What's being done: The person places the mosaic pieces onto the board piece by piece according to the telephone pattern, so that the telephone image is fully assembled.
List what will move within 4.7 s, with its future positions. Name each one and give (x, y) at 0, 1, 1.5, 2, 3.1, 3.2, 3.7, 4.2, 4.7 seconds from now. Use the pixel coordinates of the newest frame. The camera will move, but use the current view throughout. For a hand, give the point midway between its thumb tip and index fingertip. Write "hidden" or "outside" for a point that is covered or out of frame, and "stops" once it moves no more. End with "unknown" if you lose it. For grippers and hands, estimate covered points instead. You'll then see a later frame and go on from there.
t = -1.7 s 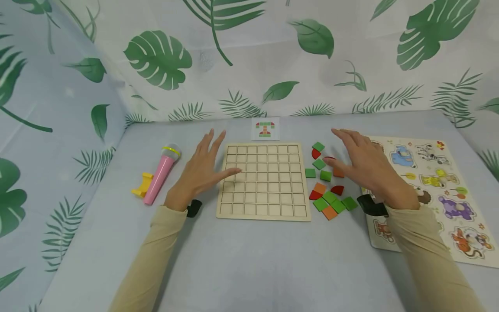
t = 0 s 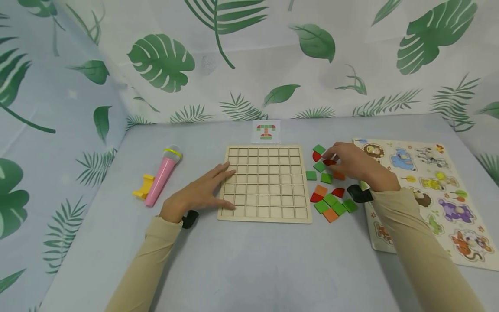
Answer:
red quarter-circle tile: (329, 162) (329, 161) (330, 161) (332, 161) (293, 146) (291, 148) (285, 156) (283, 160) (283, 160)
right hand: (334, 165) (337, 163) (338, 163) (338, 163) (299, 146) (297, 147) (292, 155) stops

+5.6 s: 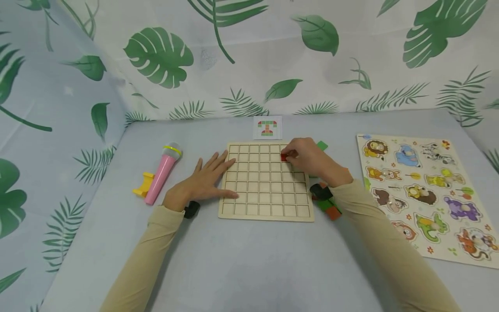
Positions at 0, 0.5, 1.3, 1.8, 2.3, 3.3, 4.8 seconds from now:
green square tile: (321, 164) (321, 164) (322, 163) (322, 163) (323, 163) (307, 157) (274, 157)
right hand: (293, 156) (315, 156) (329, 166) (328, 166) (329, 166) (313, 157) (281, 155)

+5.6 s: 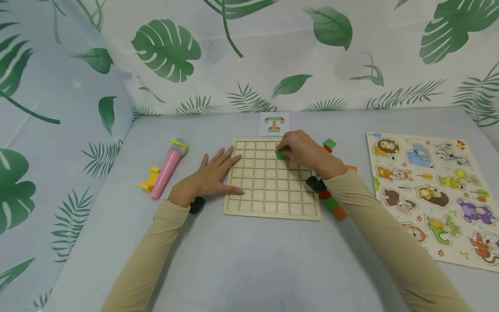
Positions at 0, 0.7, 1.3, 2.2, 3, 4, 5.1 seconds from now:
green square tile: (330, 143) (330, 143) (330, 143) (330, 143) (334, 145) (338, 148) (279, 143)
right hand: (287, 153) (287, 154) (305, 146) (339, 142) (338, 149) (344, 150) (285, 146)

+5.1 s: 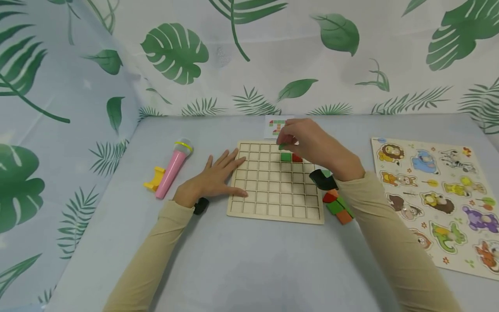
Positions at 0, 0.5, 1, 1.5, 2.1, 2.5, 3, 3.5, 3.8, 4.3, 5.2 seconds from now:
green square tile: (284, 146) (276, 155) stops
right hand: (290, 149) (282, 156) (282, 156) (282, 156) (281, 156) (280, 156) (288, 160) (322, 171) (333, 177) (330, 176) (334, 177)

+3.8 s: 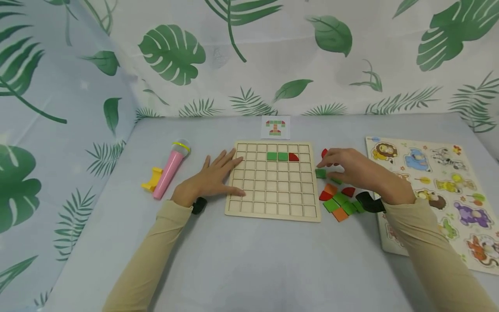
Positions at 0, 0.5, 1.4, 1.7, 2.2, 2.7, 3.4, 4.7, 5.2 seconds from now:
green square tile: (320, 173) (320, 173) (323, 173) (325, 174) (307, 156) (272, 145) (262, 154) stops
right hand: (329, 175) (326, 175) (330, 176) (331, 176) (314, 160) (279, 146) (269, 154) stops

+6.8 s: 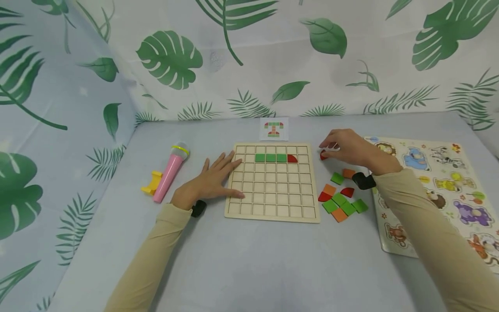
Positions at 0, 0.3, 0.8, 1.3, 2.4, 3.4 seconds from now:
red quarter-circle tile: (324, 155) (322, 154) (325, 153) (326, 154) (290, 144) (249, 153)
right hand: (330, 154) (327, 156) (329, 153) (331, 154) (297, 146) (256, 153)

